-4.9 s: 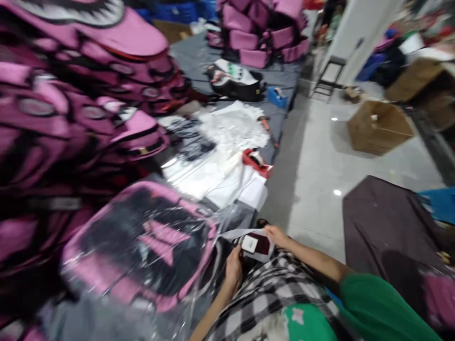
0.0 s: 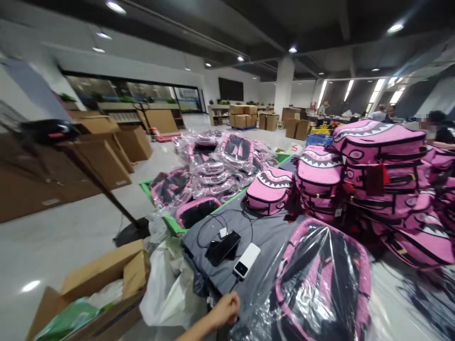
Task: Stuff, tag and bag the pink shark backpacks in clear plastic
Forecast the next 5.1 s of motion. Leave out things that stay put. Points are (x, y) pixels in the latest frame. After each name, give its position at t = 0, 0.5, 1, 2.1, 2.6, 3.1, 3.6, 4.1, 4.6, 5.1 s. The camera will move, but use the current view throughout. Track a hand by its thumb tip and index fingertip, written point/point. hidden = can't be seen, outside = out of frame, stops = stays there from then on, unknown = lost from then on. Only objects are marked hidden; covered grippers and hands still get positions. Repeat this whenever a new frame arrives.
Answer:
left hand: (251, 304)/(241, 313) (255, 295)/(253, 301) (239, 309)/(242, 301) (246, 315)/(242, 316) (250, 284)/(249, 292) outside/(296, 336) (294, 335)/(287, 335) (298, 337)/(288, 328) (303, 340)/(289, 324) outside/(289, 324)

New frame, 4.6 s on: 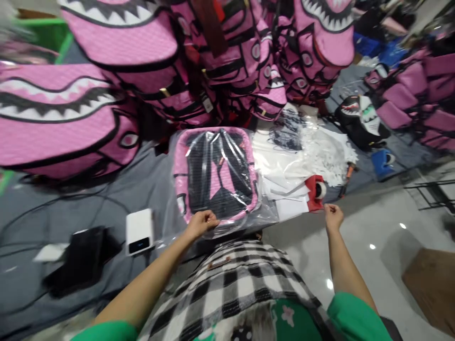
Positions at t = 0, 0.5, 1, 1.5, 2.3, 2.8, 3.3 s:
left hand: (224, 221)/(212, 223) (226, 222)/(212, 223) (226, 220)/(215, 223) (225, 212)/(218, 218) (202, 224)/(199, 226) (197, 220)/(195, 224) (197, 220)/(195, 222)
right hand: (322, 200)/(322, 206) (326, 199)/(325, 206) (306, 205)/(305, 215) (235, 214)/(238, 212) (242, 228)/(230, 217) (322, 195)/(324, 198) unknown

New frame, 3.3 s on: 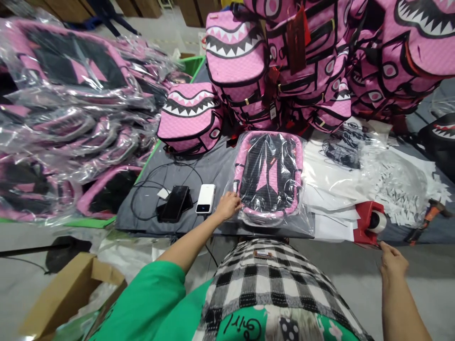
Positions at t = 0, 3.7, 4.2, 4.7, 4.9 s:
pink shark backpack: (190, 117) (180, 119) (197, 133) (222, 153) (261, 172)
left hand: (241, 206)/(239, 208) (191, 148)/(195, 148) unknown

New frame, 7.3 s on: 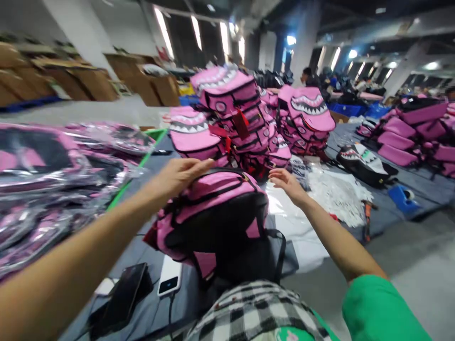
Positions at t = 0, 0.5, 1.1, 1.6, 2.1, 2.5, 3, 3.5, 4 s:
pink shark backpack: (213, 223) (214, 218) (214, 212) stops
white tissue paper sheet: hidden (311, 248) (308, 251) (311, 246) (300, 229) (276, 242) (216, 216) (207, 192) (200, 189)
right hand: (272, 184)/(271, 180) (296, 254)/(301, 260) (299, 253)/(303, 259) (322, 237)/(322, 242) (313, 225)/(312, 233) (281, 246)/(279, 224) (237, 175)/(246, 182) (218, 149)/(234, 161) (222, 163)/(210, 165)

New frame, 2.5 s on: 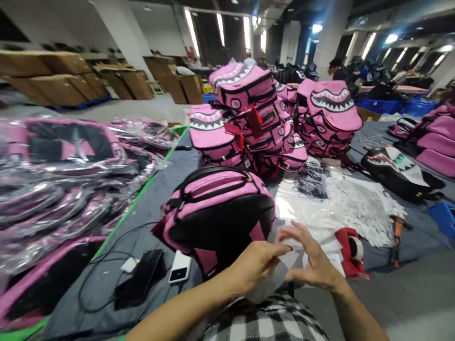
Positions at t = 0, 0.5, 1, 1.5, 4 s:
pink shark backpack: (217, 218) (217, 218) (217, 218) (217, 218) (222, 247)
white tissue paper sheet: (283, 258) (220, 225) (215, 197) (208, 193) (215, 251)
left hand: (279, 262)/(295, 255) (167, 213)/(181, 210) (166, 171)/(174, 194) (181, 179)/(180, 201) (186, 267)/(194, 230)
right hand: (288, 265)/(287, 237) (245, 183)/(254, 190) (228, 153)/(245, 165) (231, 168)/(219, 169) (232, 266)/(249, 228)

